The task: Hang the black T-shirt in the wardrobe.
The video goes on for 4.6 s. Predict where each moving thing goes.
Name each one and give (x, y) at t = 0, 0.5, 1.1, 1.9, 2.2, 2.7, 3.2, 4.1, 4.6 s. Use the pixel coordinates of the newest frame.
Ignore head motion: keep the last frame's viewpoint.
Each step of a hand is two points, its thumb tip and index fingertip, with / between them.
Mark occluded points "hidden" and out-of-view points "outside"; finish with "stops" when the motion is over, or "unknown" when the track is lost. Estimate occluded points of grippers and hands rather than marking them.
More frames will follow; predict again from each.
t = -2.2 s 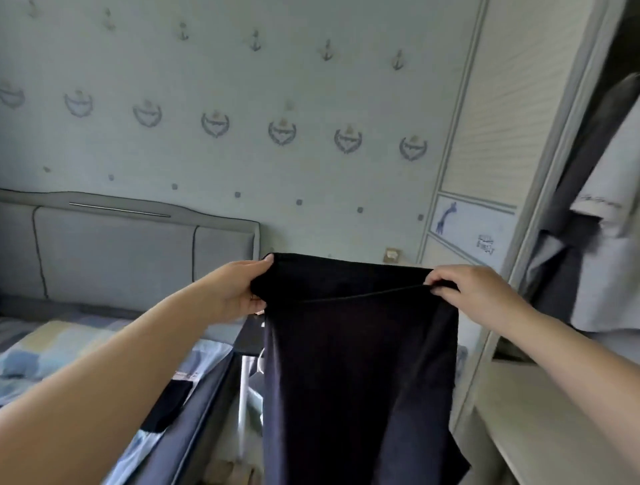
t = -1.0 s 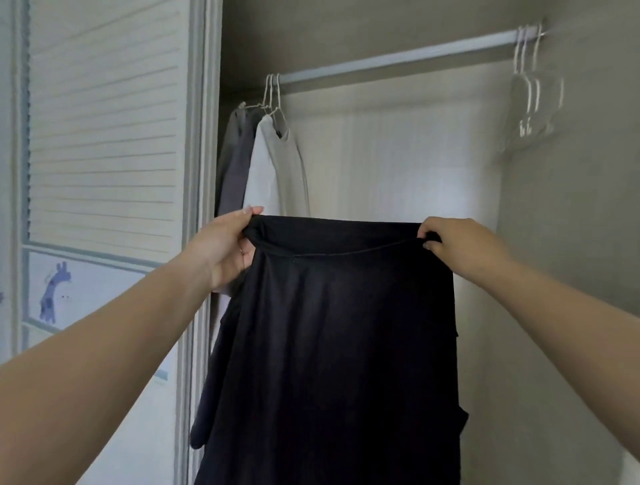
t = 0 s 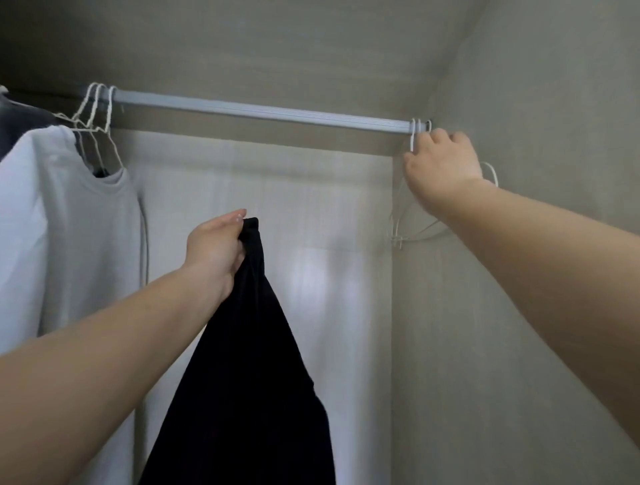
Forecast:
plain black T-shirt: (245, 385) (223, 365) (198, 399) outside outside outside outside outside outside
white wire hanger: (425, 200) (429, 192) (320, 221) (235, 282) (214, 298) (247, 276) (192, 314) (212, 344) (212, 328)
left hand: (238, 216)/(246, 207) (226, 225)/(237, 216) (210, 254)/(225, 243) (131, 279)/(158, 279) (154, 266)/(158, 277) (173, 268)/(185, 278) (117, 289)/(128, 305) (167, 330)/(149, 349) (176, 302)/(157, 324)
right hand: (422, 162)/(415, 153) (458, 149)/(458, 141) (384, 152)/(396, 147) (305, 235)/(321, 239) (295, 265)/(303, 270) outside/(162, 446) (234, 464)/(249, 459) (289, 383)/(293, 371) (285, 388)/(261, 381)

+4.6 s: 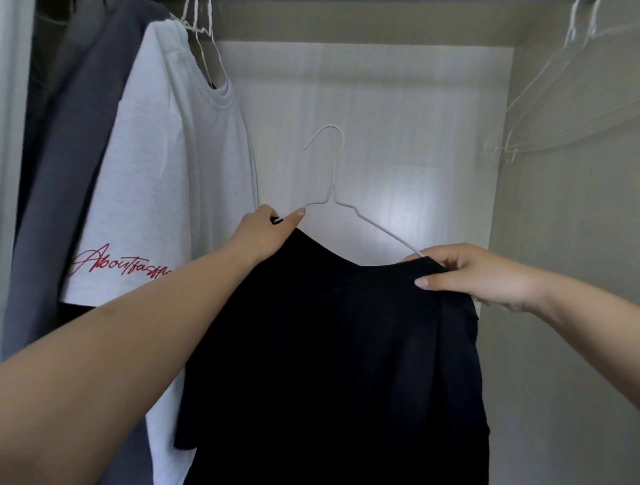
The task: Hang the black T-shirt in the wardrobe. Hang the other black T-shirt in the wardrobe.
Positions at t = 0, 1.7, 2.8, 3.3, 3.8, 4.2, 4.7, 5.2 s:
plain black T-shirt: (335, 375) (203, 175) (253, 280) stops
white wire hanger: (335, 230) (203, 32) hidden hidden hidden hidden hidden hidden
left hand: (300, 206)/(280, 227) (202, 55)/(208, 58) unknown
right hand: (415, 284)/(394, 276) (178, 33)/(180, 57) unknown

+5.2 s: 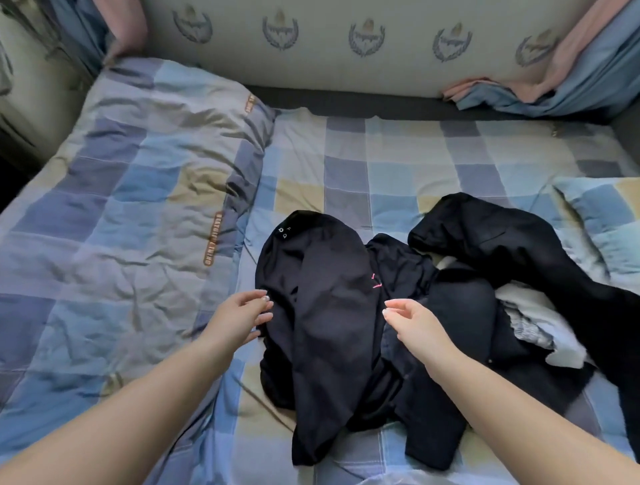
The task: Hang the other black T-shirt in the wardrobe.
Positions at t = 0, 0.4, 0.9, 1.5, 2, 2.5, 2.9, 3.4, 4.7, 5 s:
black T-shirt with white and pink print: (320, 330) (320, 330) (319, 322) (314, 360) outside hidden hidden hidden hidden hidden
left hand: (265, 295)/(269, 293) (318, 285)/(310, 271) (318, 276)/(313, 267) (344, 387)/(351, 363) outside/(282, 423) unknown
right hand: (384, 310)/(382, 301) (353, 289)/(368, 278) (315, 315)/(301, 308) (335, 327)/(313, 315) unknown

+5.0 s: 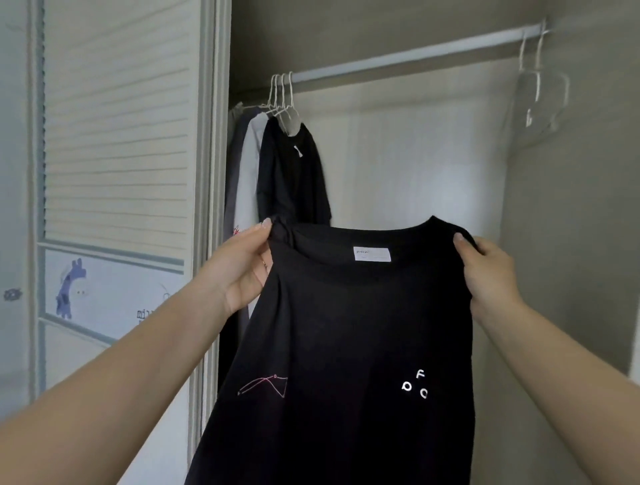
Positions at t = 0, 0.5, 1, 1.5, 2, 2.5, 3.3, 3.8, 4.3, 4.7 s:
black T-shirt with white and pink print: (350, 365) (386, 271) (397, 238) (373, 218) (355, 219) (321, 250) (331, 269) (335, 276) (340, 279) (361, 290)
white wire hanger: (526, 100) (526, 100) (526, 100) (523, 105) (451, 95) (404, 145) (385, 182) (382, 198) (381, 206) (366, 227)
left hand: (276, 222)/(294, 223) (330, 167)/(333, 154) (360, 143)/(358, 122) (375, 140)/(376, 119) (355, 138)/(351, 128) (331, 173)/(344, 168) (339, 180)/(353, 173) (361, 171)/(340, 179) (349, 179)/(337, 187) (336, 206)/(328, 215)
right hand: (454, 234)/(443, 246) (458, 185)/(452, 199) (461, 157)/(452, 155) (538, 75)/(535, 70) (495, 65)/(500, 59) (448, 110)/(466, 105) (421, 153)/(433, 151) (399, 206)/(388, 192) (378, 294)/(392, 288) (416, 255)/(437, 252)

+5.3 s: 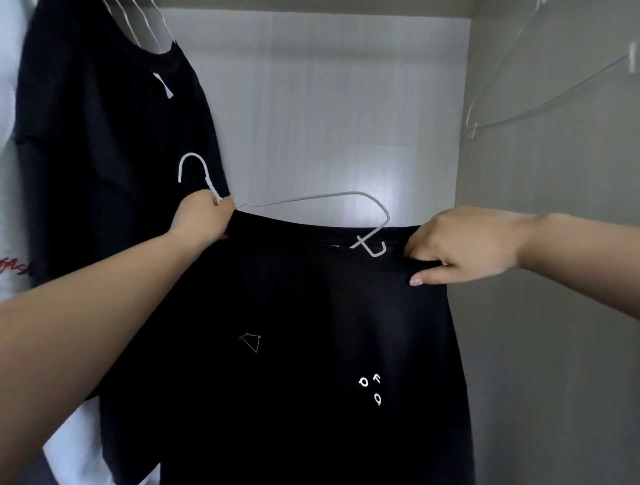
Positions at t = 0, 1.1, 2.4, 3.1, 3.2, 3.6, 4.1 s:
black T-shirt with white and pink print: (310, 360) (337, 354) (244, 246) (165, 155) (167, 157) (151, 150) (155, 185)
white wire hanger: (290, 215) (312, 204) (225, 89) outside outside outside outside
left hand: (228, 196)/(218, 215) (266, 209)/(253, 220) (240, 97)/(250, 115) (142, 20)/outside (141, 37)/(140, 2) (109, 31)/(130, 7) (107, 76)/(105, 35)
right hand: (408, 278)/(425, 263) (419, 230)/(429, 213) (227, 104)/(223, 111) outside outside/(138, 4) outside/(117, 13) (168, 42)/(170, 34)

